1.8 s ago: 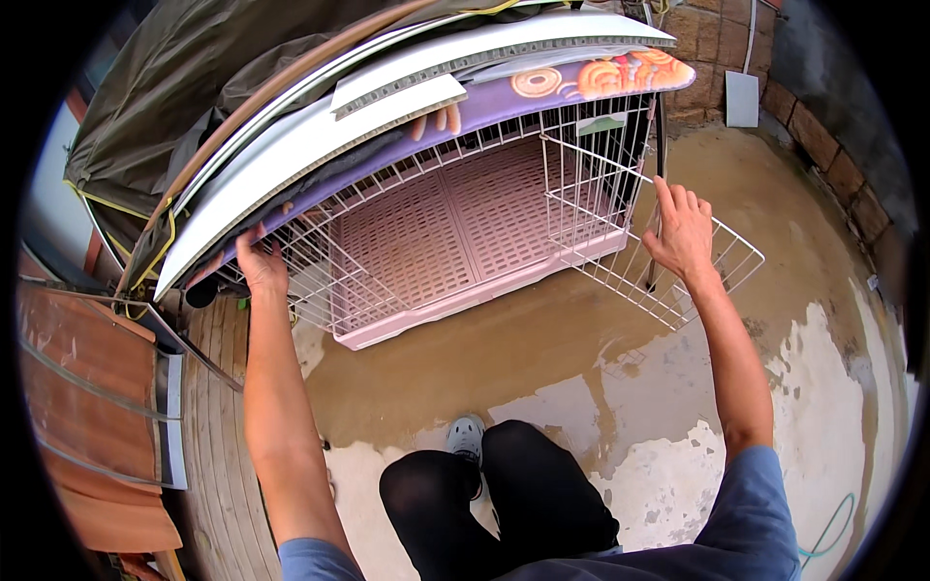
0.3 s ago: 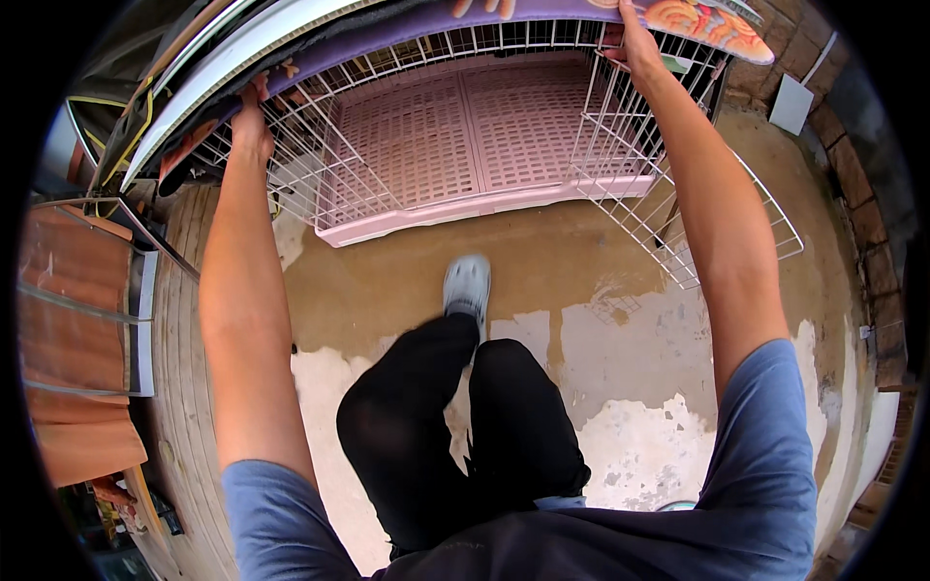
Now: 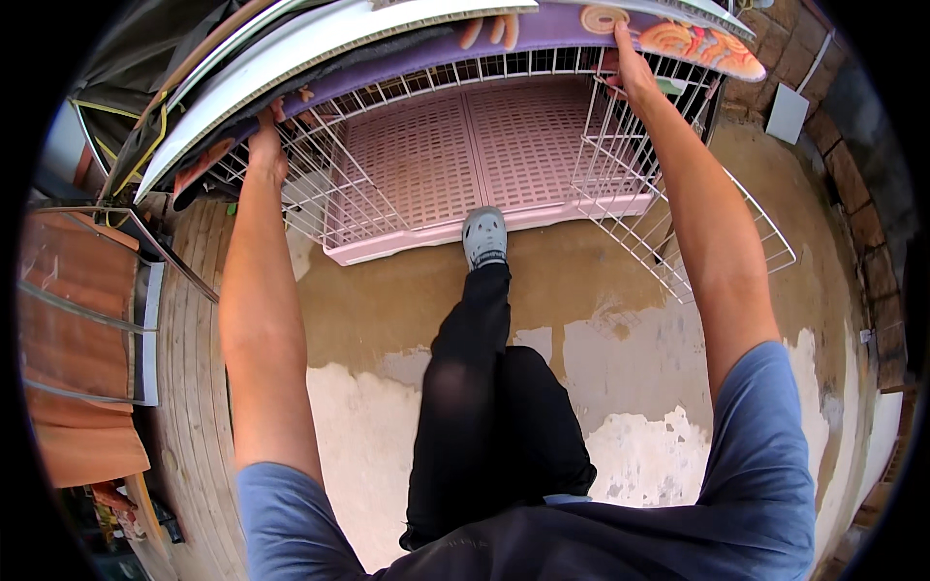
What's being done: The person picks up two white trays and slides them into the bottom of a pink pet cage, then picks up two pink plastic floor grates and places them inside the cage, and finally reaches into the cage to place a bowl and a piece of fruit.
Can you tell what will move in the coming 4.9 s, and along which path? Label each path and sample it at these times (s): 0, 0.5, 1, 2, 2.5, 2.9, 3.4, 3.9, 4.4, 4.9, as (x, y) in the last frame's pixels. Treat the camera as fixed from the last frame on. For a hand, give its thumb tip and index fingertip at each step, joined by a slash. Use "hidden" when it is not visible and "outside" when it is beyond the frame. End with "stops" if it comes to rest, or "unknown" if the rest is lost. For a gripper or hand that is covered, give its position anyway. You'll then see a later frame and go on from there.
left hand: (268, 95)/(277, 105) (259, 104)/(279, 114) (262, 122)/(275, 127) (261, 138)/(272, 143) (263, 132)/(273, 139) (264, 127)/(274, 128) (260, 129)/(275, 132) (259, 140)/(271, 145) stops
right hand: (619, 27)/(602, 58) (622, 29)/(605, 64) (633, 38)/(613, 74) (634, 48)/(615, 85) (638, 47)/(621, 82) (638, 44)/(624, 78) (639, 43)/(620, 77) (643, 48)/(628, 78) stops

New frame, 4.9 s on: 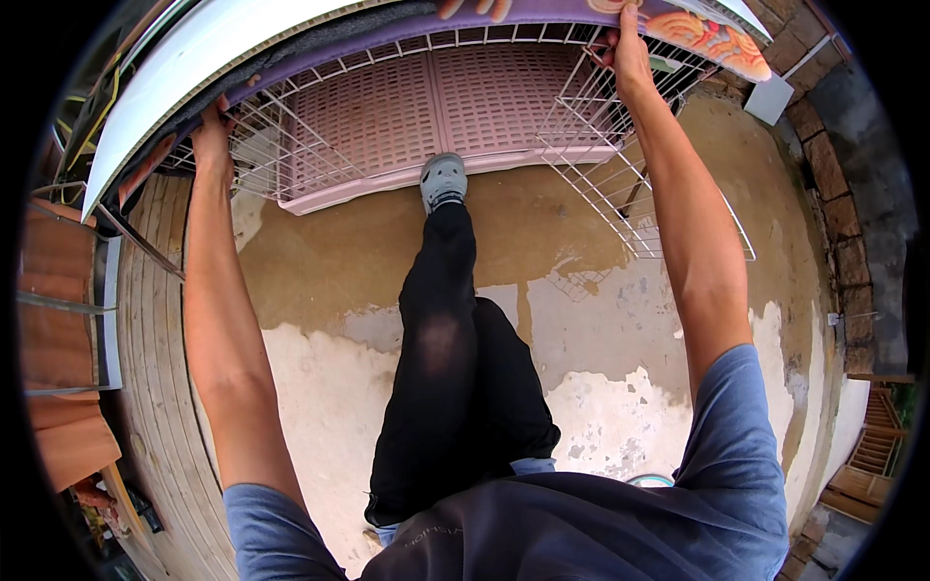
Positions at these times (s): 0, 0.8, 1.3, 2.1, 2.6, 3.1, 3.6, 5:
pink pet cage with white wire sides: (433, 102) (432, 101) (434, 102) (426, 103) (429, 86) (424, 83) (437, 79) (399, 84)
left hand: (210, 94)/(224, 97) (210, 94)/(223, 97) (211, 92)/(225, 97) (209, 94)/(224, 97) (216, 72)/(231, 81) (224, 71)/(242, 85) (233, 65)/(250, 82) (277, 109)/(271, 112)
right hand: (634, 7)/(614, 37) (633, 7)/(612, 35) (631, 9)/(610, 37) (627, 7)/(605, 42) outside/(591, 35) (605, 4)/(599, 32) (596, 6)/(605, 30) (731, 224)/(736, 206)

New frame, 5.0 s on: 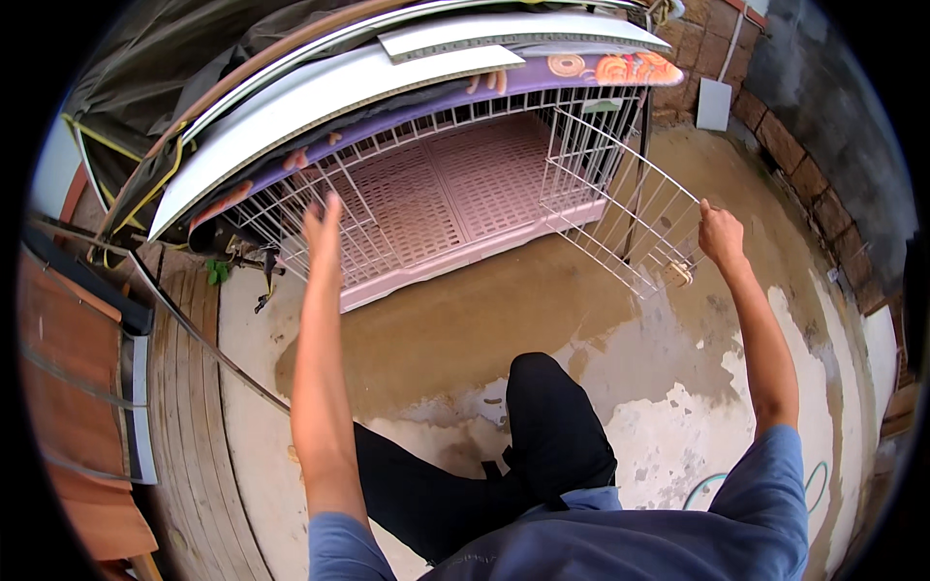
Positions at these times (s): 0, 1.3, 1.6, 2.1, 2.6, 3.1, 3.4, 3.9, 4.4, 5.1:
white wire cage door: (622, 203) (513, 247) (514, 250) (550, 248) (574, 231) (562, 250) stops
clear bowl of green pellets: hidden hidden hidden (179, 542) (179, 542) (179, 542) (179, 542) (179, 542) (179, 541) (212, 536)
left hand: (337, 199)/(322, 205) (415, 407)/(400, 400) (422, 435)/(403, 426) (432, 437)/(416, 425) (333, 480)/(317, 474) outside (231, 577)/(228, 577) (220, 527)/(220, 525) (220, 550)/(224, 548) (247, 574)/(252, 567)
right hand: (706, 220)/(705, 205) (514, 254)/(529, 225) (527, 245)/(541, 222) (614, 237)/(611, 214) (653, 235)/(655, 216) (424, 325)/(432, 315) (303, 397)/(306, 390) (208, 509)/(213, 506) (182, 535)/(189, 530) (233, 537)/(233, 531)

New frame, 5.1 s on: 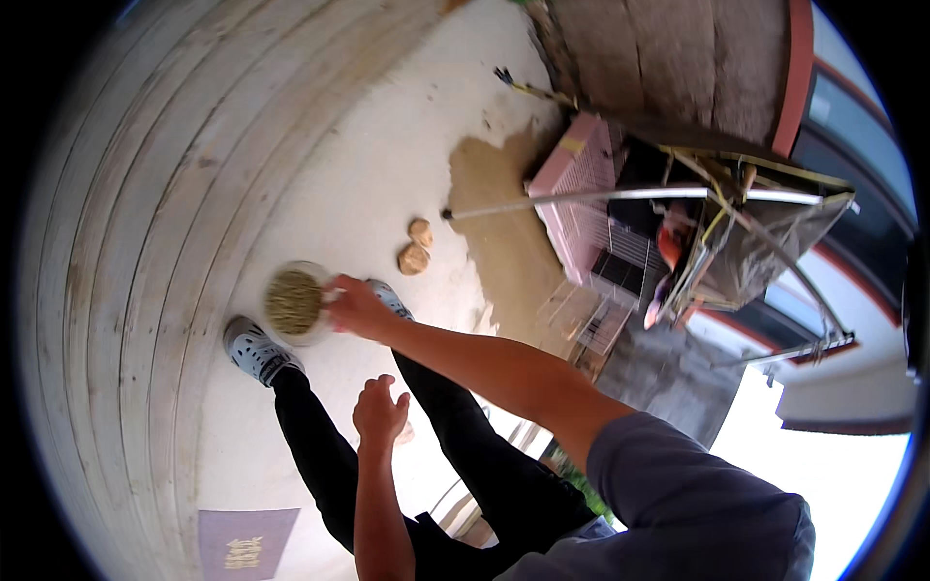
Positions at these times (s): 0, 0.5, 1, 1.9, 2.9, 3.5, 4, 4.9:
clear bowl of green pellets: (298, 302) (491, 340) (498, 380) (557, 307) (585, 182) stops
larger tan chunk: (413, 259) (413, 259) (413, 259) (413, 259) (413, 259) (413, 259) (362, 246) (499, 230)
left hand: (404, 396)/(389, 380) (381, 407)/(370, 392) (417, 410)/(414, 398) (530, 358)/(529, 348) (555, 257)/(558, 246) (470, 241)/(468, 225) (387, 234)/(349, 242) (516, 240)/(494, 217)
right hand: (329, 310)/(325, 295) (485, 362)/(484, 355) (487, 391)/(481, 386) (541, 321)/(537, 322) (570, 219)/(569, 217) (523, 276)/(519, 273) (525, 279)/(521, 275) (538, 253)/(539, 238)

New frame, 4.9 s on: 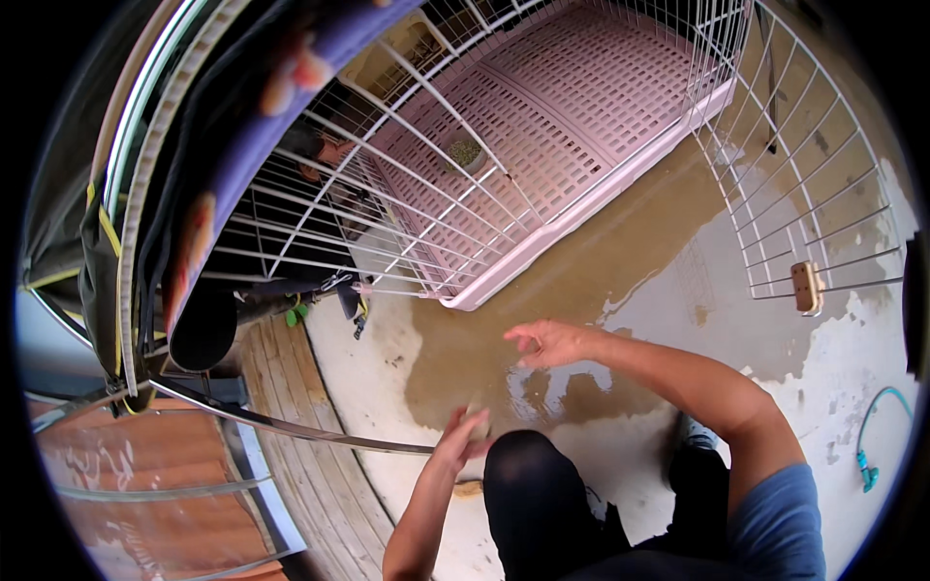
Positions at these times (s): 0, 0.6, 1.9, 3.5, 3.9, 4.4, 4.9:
larger tan chunk: (477, 424) (574, 237) hidden (521, 217) stops
smaller orange-tan chunk: (468, 488) (468, 488) hidden (468, 495) (506, 416) (564, 163) (565, 184)
left hand: (485, 415)/(472, 409) (581, 309)/(547, 262) (575, 404)/(586, 367) (469, 482)/(471, 493) (515, 421)/(506, 412) (566, 180)/(557, 152) (593, 210)/(583, 172)
right hand: (530, 367)/(515, 339) (581, 230)/(587, 215) (694, 319)/(692, 310) (734, 392)/(732, 384) (725, 381)/(724, 372) (714, 388)/(715, 378) (749, 377)/(752, 364)

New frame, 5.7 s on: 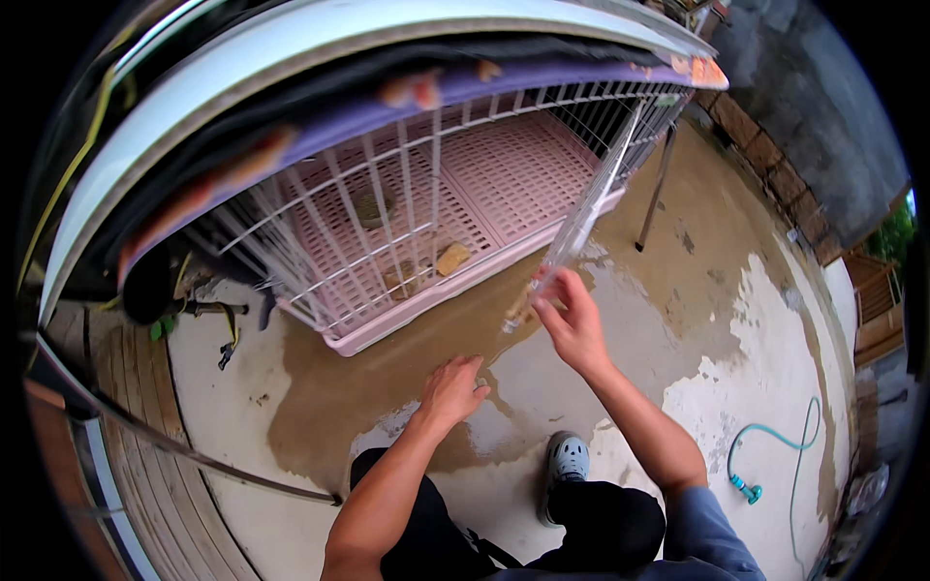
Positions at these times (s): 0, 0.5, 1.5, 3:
white wire cage door: (578, 225) (520, 175) (515, 160) (559, 173)
left hand: (485, 388)/(476, 365) (479, 373)/(470, 359) (466, 378)/(458, 362) (524, 420)/(524, 390)
right hand: (539, 305)/(545, 269) (467, 252)/(486, 204) (463, 242)/(477, 195) (573, 492)/(573, 470)

